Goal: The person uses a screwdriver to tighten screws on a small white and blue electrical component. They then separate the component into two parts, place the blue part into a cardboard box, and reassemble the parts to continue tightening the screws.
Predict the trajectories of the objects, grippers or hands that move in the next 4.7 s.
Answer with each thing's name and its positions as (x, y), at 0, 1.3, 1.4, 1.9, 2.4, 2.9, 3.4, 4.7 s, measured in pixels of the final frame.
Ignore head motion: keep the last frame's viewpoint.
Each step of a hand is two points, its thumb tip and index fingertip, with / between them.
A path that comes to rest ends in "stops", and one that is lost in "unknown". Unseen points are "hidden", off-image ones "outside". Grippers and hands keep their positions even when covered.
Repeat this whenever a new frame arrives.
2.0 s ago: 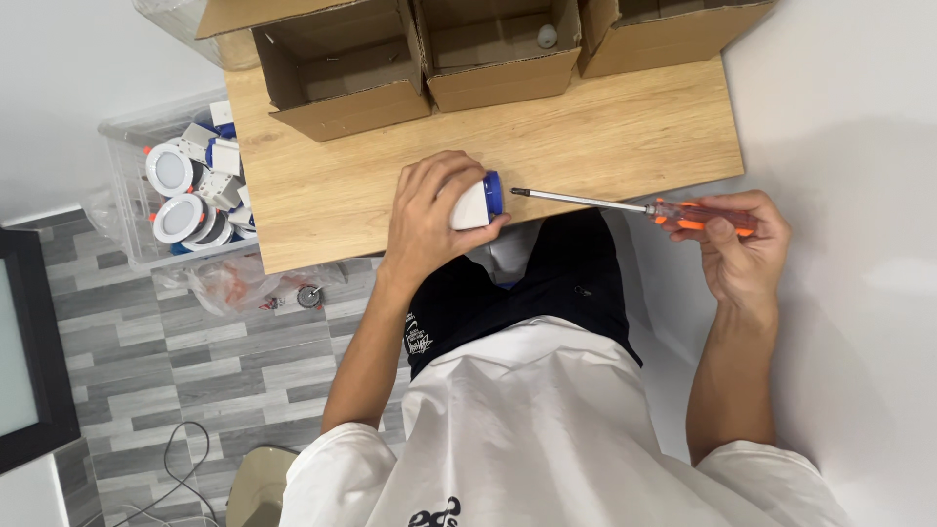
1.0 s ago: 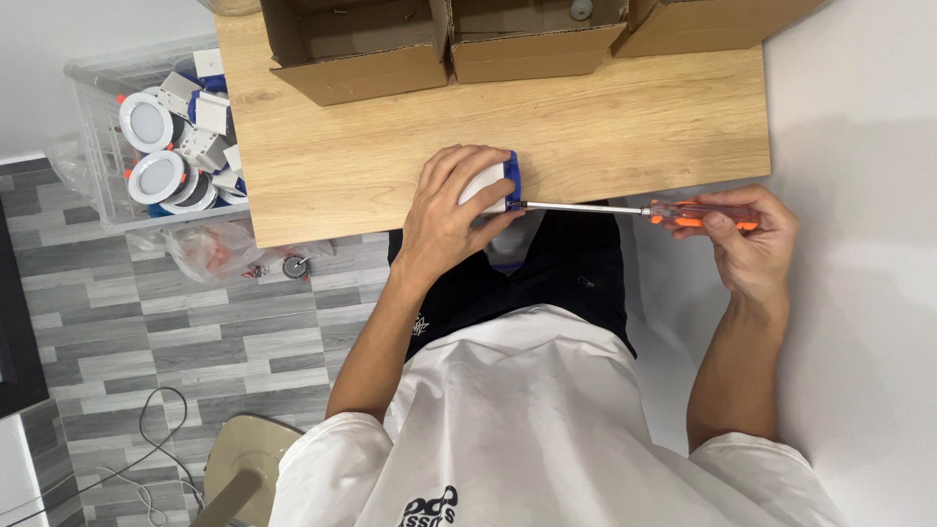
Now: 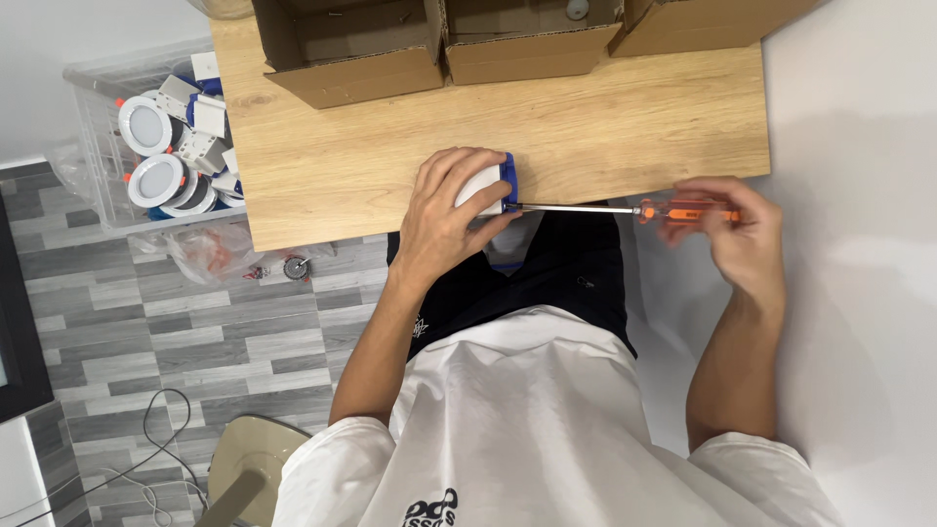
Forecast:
left hand: (521, 207)/(505, 189) (519, 205)/(504, 188) (520, 206)/(504, 188) (520, 207)/(504, 190) (510, 210)/(505, 191) (504, 208)/(503, 190) stops
right hand: (711, 214)/(681, 191) (698, 183)/(679, 191) (693, 192)/(682, 192) (693, 204)/(683, 189) (685, 215)/(695, 193) (688, 217)/(704, 200) (679, 222)/(699, 203) (699, 210)/(703, 203)

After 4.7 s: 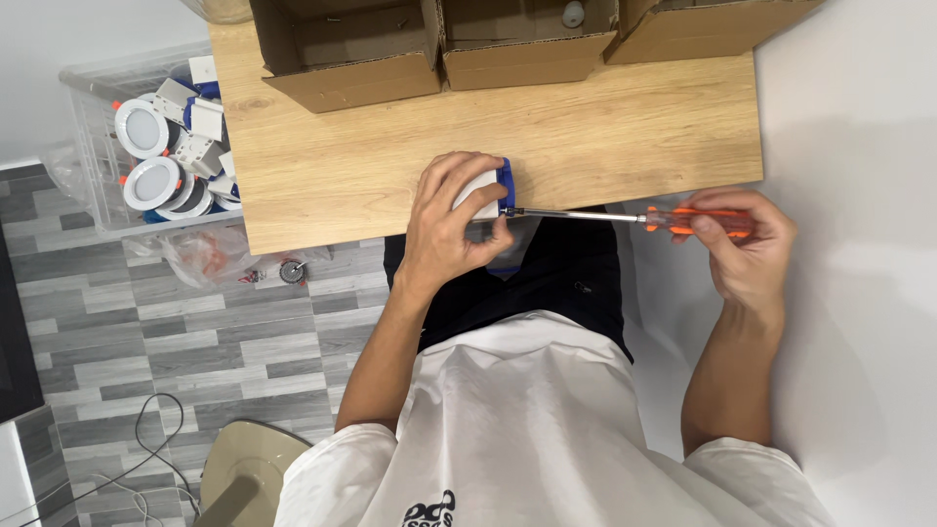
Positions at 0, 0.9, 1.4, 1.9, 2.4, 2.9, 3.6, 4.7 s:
orange-handled screwdriver: (640, 218) (643, 218) (648, 216) (654, 198) (632, 163) (606, 145) (596, 141) (596, 141)
blue and black socket with flip lid: (507, 186) (507, 186) (506, 186) (510, 187) (510, 187) (513, 195) (515, 189) (485, 188)
small silver screw: (508, 212) (508, 209) (507, 209) (461, 153) (337, 2) hidden hidden hidden
left hand: (502, 207)/(503, 193) (506, 203)/(502, 198) (512, 205)/(508, 204) (453, 161)/(452, 162) (344, 7)/(332, 22) (545, 223)/(533, 175) (530, 216)/(528, 157) (509, 224)/(498, 172)
right hand: (695, 216)/(700, 209) (698, 231)/(715, 218) (704, 234)/(721, 225) (716, 217)/(733, 208) (675, 181)/(696, 175) (629, 165)/(646, 158) (586, 193)/(600, 175) (494, 222)/(505, 159)

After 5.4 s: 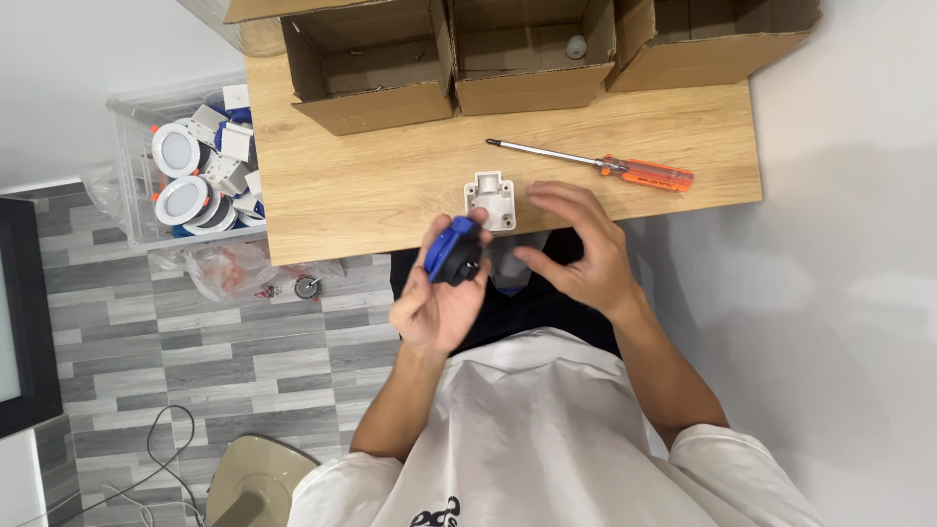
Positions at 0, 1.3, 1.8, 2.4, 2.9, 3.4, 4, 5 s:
orange-handled screwdriver: (593, 162) (593, 162) (593, 162) (593, 162) (593, 162) (590, 155) (600, 211) (556, 332)
blue and black socket with flip lid: (455, 253) (504, 274) (502, 280) (384, 274) (427, 280) (444, 272) (488, 283) (484, 279)
thin black rubber gasket: hidden hidden (519, 287) (525, 310) outside outside hidden hidden
left hand: (421, 270)/(447, 214) (491, 273)/(506, 236) (486, 274)/(505, 242) (342, 272)/(381, 234) (395, 262)/(446, 243) (434, 302)/(439, 238) (509, 313)/(470, 265) (517, 289)/(490, 246)
right hand: (513, 249)/(531, 196) (524, 261)/(520, 262) (523, 278)/(519, 288) (561, 316)/(566, 338) (781, 23)/(753, 4) (559, 158)/(562, 134) (599, 213)/(596, 208) (562, 341)/(541, 310)

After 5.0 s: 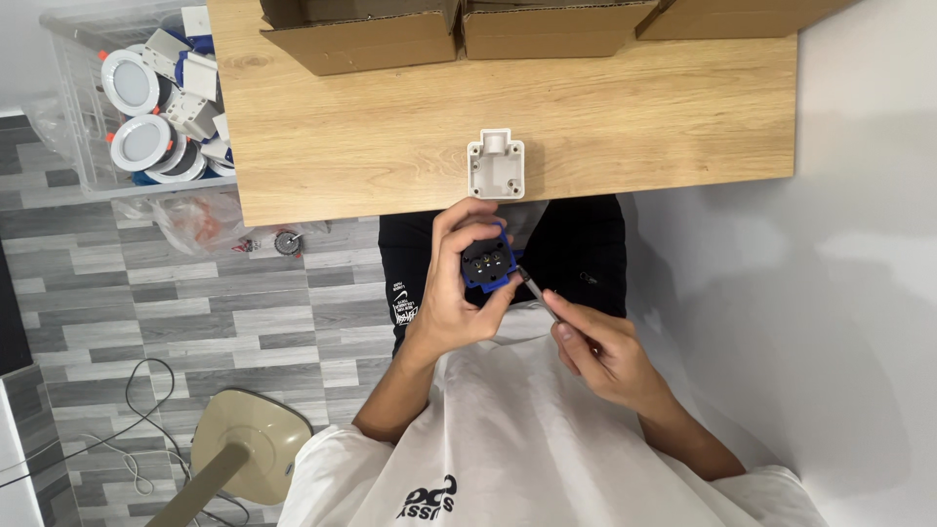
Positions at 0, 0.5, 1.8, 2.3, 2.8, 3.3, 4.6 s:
orange-handled screwdriver: (561, 318) (561, 320) (557, 320) (548, 327) (552, 328) (554, 332) (683, 128)
left hand: (524, 273)/(497, 225) (523, 258)/(512, 228) (511, 249)/(501, 237) (513, 255)/(506, 237) stops
right hand: (567, 328)/(547, 294) (556, 324)/(535, 292) (545, 317)/(526, 293) (540, 327)/(523, 299) (541, 328)/(521, 303) (543, 328)/(523, 302) (658, 119)/(646, 99)

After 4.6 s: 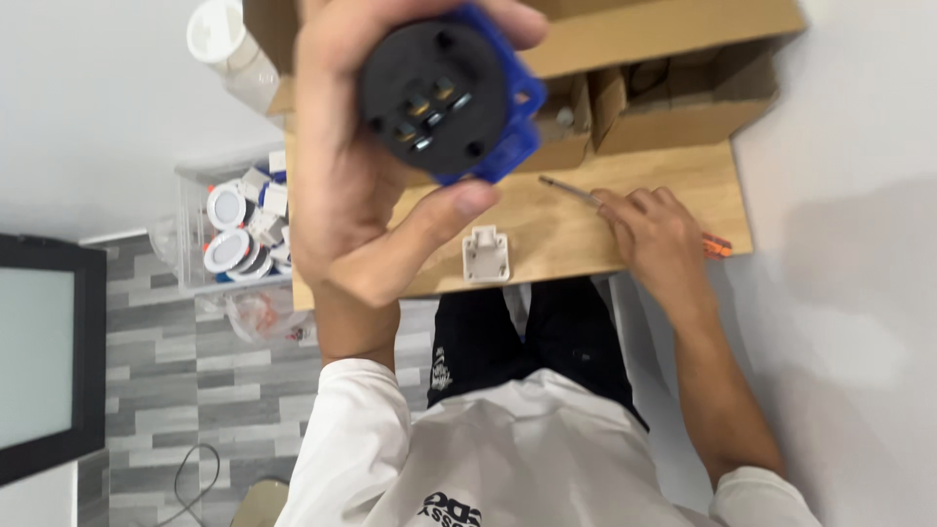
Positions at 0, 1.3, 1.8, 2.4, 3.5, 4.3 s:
orange-handled screwdriver: (632, 214) (534, 99) stops
blue and black socket with flip lid: (447, 97) outside outside (470, 3) (427, 13) (448, 56)
left hand: (489, 178)/(446, 6) outside outside outside/(499, 15) outside outside
right hand: (608, 208)/(597, 195) (413, 67)/outside (408, 29)/outside outside (392, 78)/outside (455, 176)/outside

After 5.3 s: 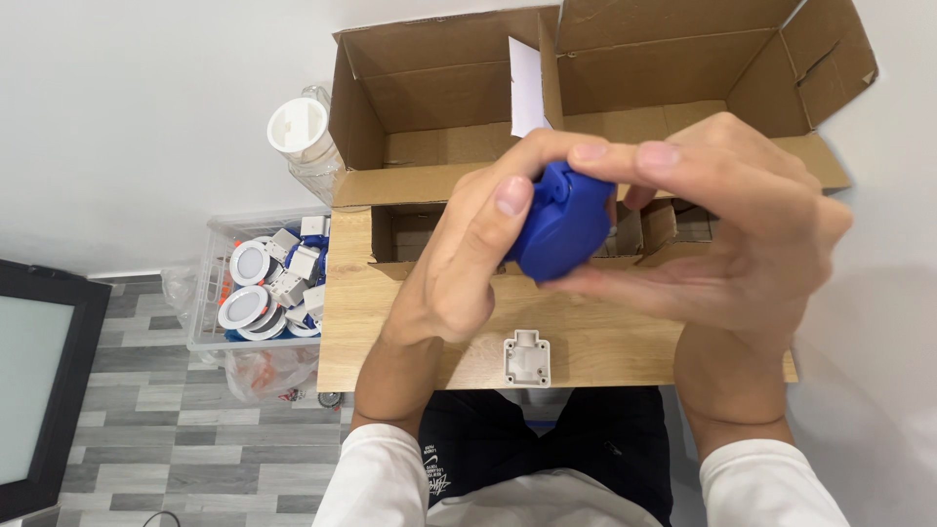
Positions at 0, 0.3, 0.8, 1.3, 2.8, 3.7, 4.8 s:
white plastic socket housing: (527, 360) (527, 360) (527, 360) (527, 360) (527, 360) (505, 351) (609, 208)
blue and black socket with flip lid: (561, 221) (546, 159) (551, 124) (558, 118) (457, 137) (506, 129) hidden
left hand: (516, 183)/(616, 166) (551, 184)/(558, 78) (560, 129)/(557, 65) (595, 166)/(524, 53) (470, 161)/(457, 120) (487, 131)/(463, 131) (563, 198)/(601, 108)
right hand: (537, 262)/(644, 152) (548, 268)/(631, 137) (597, 110)/(587, 58) (608, 92)/(613, 72) (526, 316)/(500, 253) (511, 367)/(495, 347) (566, 259)/(672, 156)

